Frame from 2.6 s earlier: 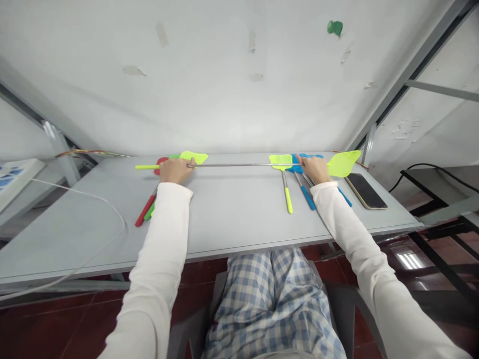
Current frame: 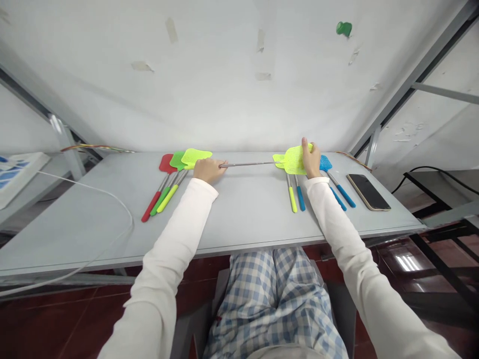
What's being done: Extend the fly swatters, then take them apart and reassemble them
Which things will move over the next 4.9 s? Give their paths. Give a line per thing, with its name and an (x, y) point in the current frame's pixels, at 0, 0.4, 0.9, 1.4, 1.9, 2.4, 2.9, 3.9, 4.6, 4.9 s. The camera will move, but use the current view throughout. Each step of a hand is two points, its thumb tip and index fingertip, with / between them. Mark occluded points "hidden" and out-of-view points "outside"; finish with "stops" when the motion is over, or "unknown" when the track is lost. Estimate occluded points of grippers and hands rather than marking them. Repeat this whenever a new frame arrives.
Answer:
neon yellow telescopic fly swatter: (253, 164) (252, 168) (253, 173) (252, 175) (255, 174) (265, 178) (265, 180) (289, 183) (283, 178) (291, 178)
neon yellow telescopic fly swatter: (181, 177) (181, 177) (181, 177) (181, 177) (181, 177) (181, 177) (181, 177) (193, 178) (224, 161) (234, 162)
neon yellow telescopic fly swatter: (289, 179) (289, 179) (289, 179) (289, 179) (289, 179) (289, 179) (289, 179) (304, 184) (304, 180) (304, 180)
left hand: (227, 162)/(221, 168) (235, 164)/(228, 171) (246, 167)/(237, 175) (247, 178)/(242, 184) (258, 177)/(261, 178) (266, 183)/(267, 182) (258, 179)/(261, 181) (202, 174)/(199, 168) (230, 160)/(232, 156) (238, 164)/(239, 161)
right hand: (306, 139)/(303, 146) (297, 141)/(297, 151) (285, 146)/(287, 155) (280, 148)/(284, 154) (273, 165)/(273, 170) (261, 177)/(269, 184) (263, 175)/(268, 182) (287, 185)/(286, 179) (286, 183)/(283, 176) (288, 175)/(291, 169)

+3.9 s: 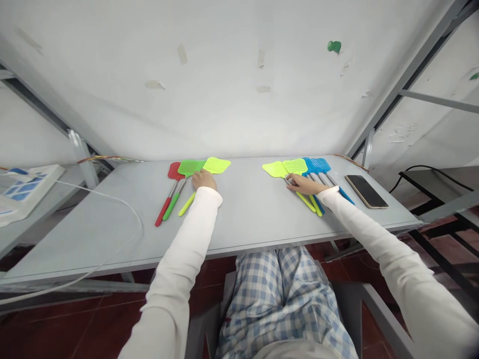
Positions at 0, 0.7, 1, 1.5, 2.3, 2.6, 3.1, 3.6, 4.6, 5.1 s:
neon yellow telescopic fly swatter: (201, 183) (230, 166) (239, 168) (259, 175) (261, 173) (263, 167) (274, 174) (262, 169) (263, 168) (264, 172)
left hand: (208, 179)/(205, 174) (235, 166)/(236, 162) (242, 170)/(243, 167) (260, 178)/(258, 174) (258, 175)/(258, 180) (252, 171)/(249, 180) (260, 176)/(259, 172) (221, 170)/(218, 174) (220, 169)/(218, 175) (223, 174)/(220, 178)
right hand: (289, 187)/(287, 182) (288, 185)/(284, 179) (289, 178)/(292, 173) (264, 177)/(260, 172) (268, 173)/(265, 171) (282, 163)/(279, 163) (266, 175)/(269, 175) (287, 169)/(290, 170) (294, 161)/(297, 172) (292, 164)/(295, 175)

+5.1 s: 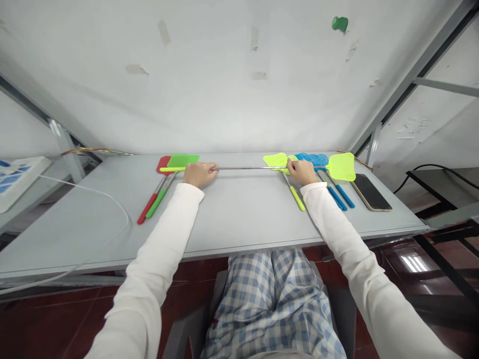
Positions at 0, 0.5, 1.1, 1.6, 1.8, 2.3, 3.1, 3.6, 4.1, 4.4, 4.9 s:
neon yellow telescopic fly swatter: (257, 169) (254, 168) (259, 165) (265, 164) (268, 168) (272, 171) (271, 172) (254, 169) (256, 171) (258, 173) (260, 181)
left hand: (214, 169)/(212, 173) (212, 169)/(210, 172) (215, 164)/(211, 173) (217, 162)/(214, 171) (228, 168)/(224, 175) (237, 170)/(234, 178) (236, 177)/(233, 181) (223, 171)/(220, 175) (226, 169)/(220, 175) (235, 171)/(229, 176) (253, 180)/(246, 184)
right hand: (288, 160)/(292, 172) (285, 161)/(289, 173) (297, 154)/(298, 165) (293, 152)/(298, 166) (283, 156)/(290, 170) (273, 160)/(280, 175) (277, 162)/(283, 174) (284, 162)/(289, 173) (283, 163)/(289, 174) (275, 165)/(281, 174) (256, 175)/(266, 183)

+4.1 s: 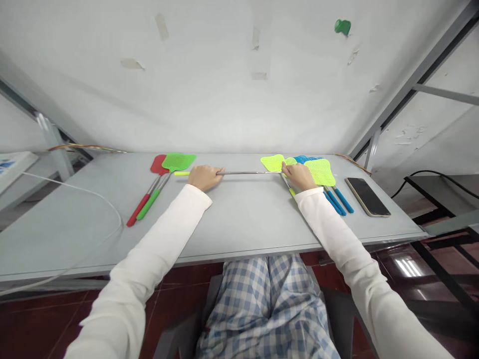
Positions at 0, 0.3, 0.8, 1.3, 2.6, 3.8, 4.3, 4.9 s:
neon yellow telescopic fly swatter: (254, 173) (257, 175) (258, 183) (249, 177) (239, 176) (246, 175) (240, 174) (241, 176)
left hand: (223, 170)/(217, 176) (233, 172)/(226, 177) (251, 182)/(244, 186) (240, 174)/(234, 179) (232, 175)/(228, 179) (238, 177)/(236, 180) (232, 175)/(231, 175) (238, 175)/(233, 176)
right hand: (282, 165)/(288, 177) (273, 168)/(280, 176) (254, 177)/(264, 185) (262, 168)/(263, 168) (269, 163)/(276, 162) (258, 175)/(255, 175) (268, 164)/(276, 158) (264, 167)/(273, 157)

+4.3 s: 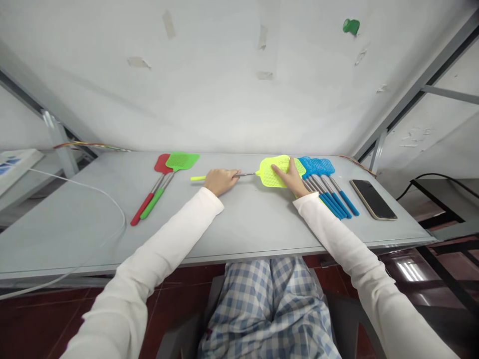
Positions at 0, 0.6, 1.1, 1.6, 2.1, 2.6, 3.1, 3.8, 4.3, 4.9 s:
neon yellow telescopic fly swatter: (245, 175) (245, 176) (248, 176) (250, 176) (252, 175) (251, 167) (267, 171) (263, 160) (270, 169) (268, 165)
left hand: (236, 175)/(235, 175) (242, 175)/(237, 176) (247, 175)/(241, 178) (245, 177)/(242, 180) (244, 178)/(240, 183) (230, 172)/(227, 174) (241, 176)/(234, 176) (205, 161)/(201, 167) (227, 168)/(222, 172) (209, 166)/(205, 170)
right hand: (273, 165)/(281, 158) (269, 168)/(278, 158) (256, 181)/(255, 179) (260, 178)/(256, 178) (263, 175)/(257, 175) (277, 167)/(269, 163) (268, 172)/(263, 174) (301, 159)/(298, 158) (285, 162)/(293, 173) (302, 157)/(308, 170)

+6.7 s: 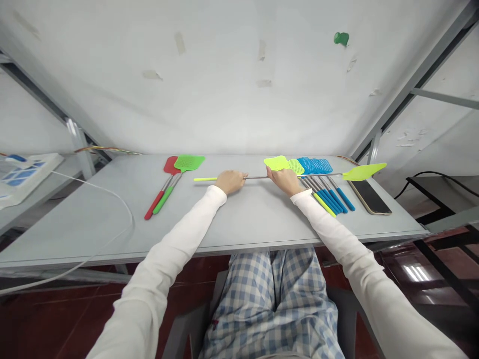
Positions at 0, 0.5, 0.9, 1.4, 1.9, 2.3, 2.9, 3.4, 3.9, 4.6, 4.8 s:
neon yellow telescopic fly swatter: (287, 177) (283, 179) (266, 171) (270, 181) (268, 182) (267, 171) (259, 168) (260, 174) (263, 181) (251, 174) (249, 173)
left hand: (247, 177)/(243, 180) (249, 179)/(245, 181) (232, 171)/(227, 173) (253, 180)/(247, 183) (257, 184)/(251, 182) (244, 176)/(237, 177) (239, 167)/(230, 172) (241, 171)/(233, 176) (253, 180)/(246, 182) (245, 172)/(238, 177) (241, 170)/(235, 175)
right hand: (267, 170)/(275, 179) (265, 174)/(272, 182) (287, 164)/(294, 175) (266, 173)/(275, 183) (264, 173)/(272, 184) (277, 164)/(280, 174) (276, 163)/(275, 169) (279, 168)/(285, 177) (267, 173)/(275, 183) (279, 159)/(284, 149) (277, 160)/(285, 154)

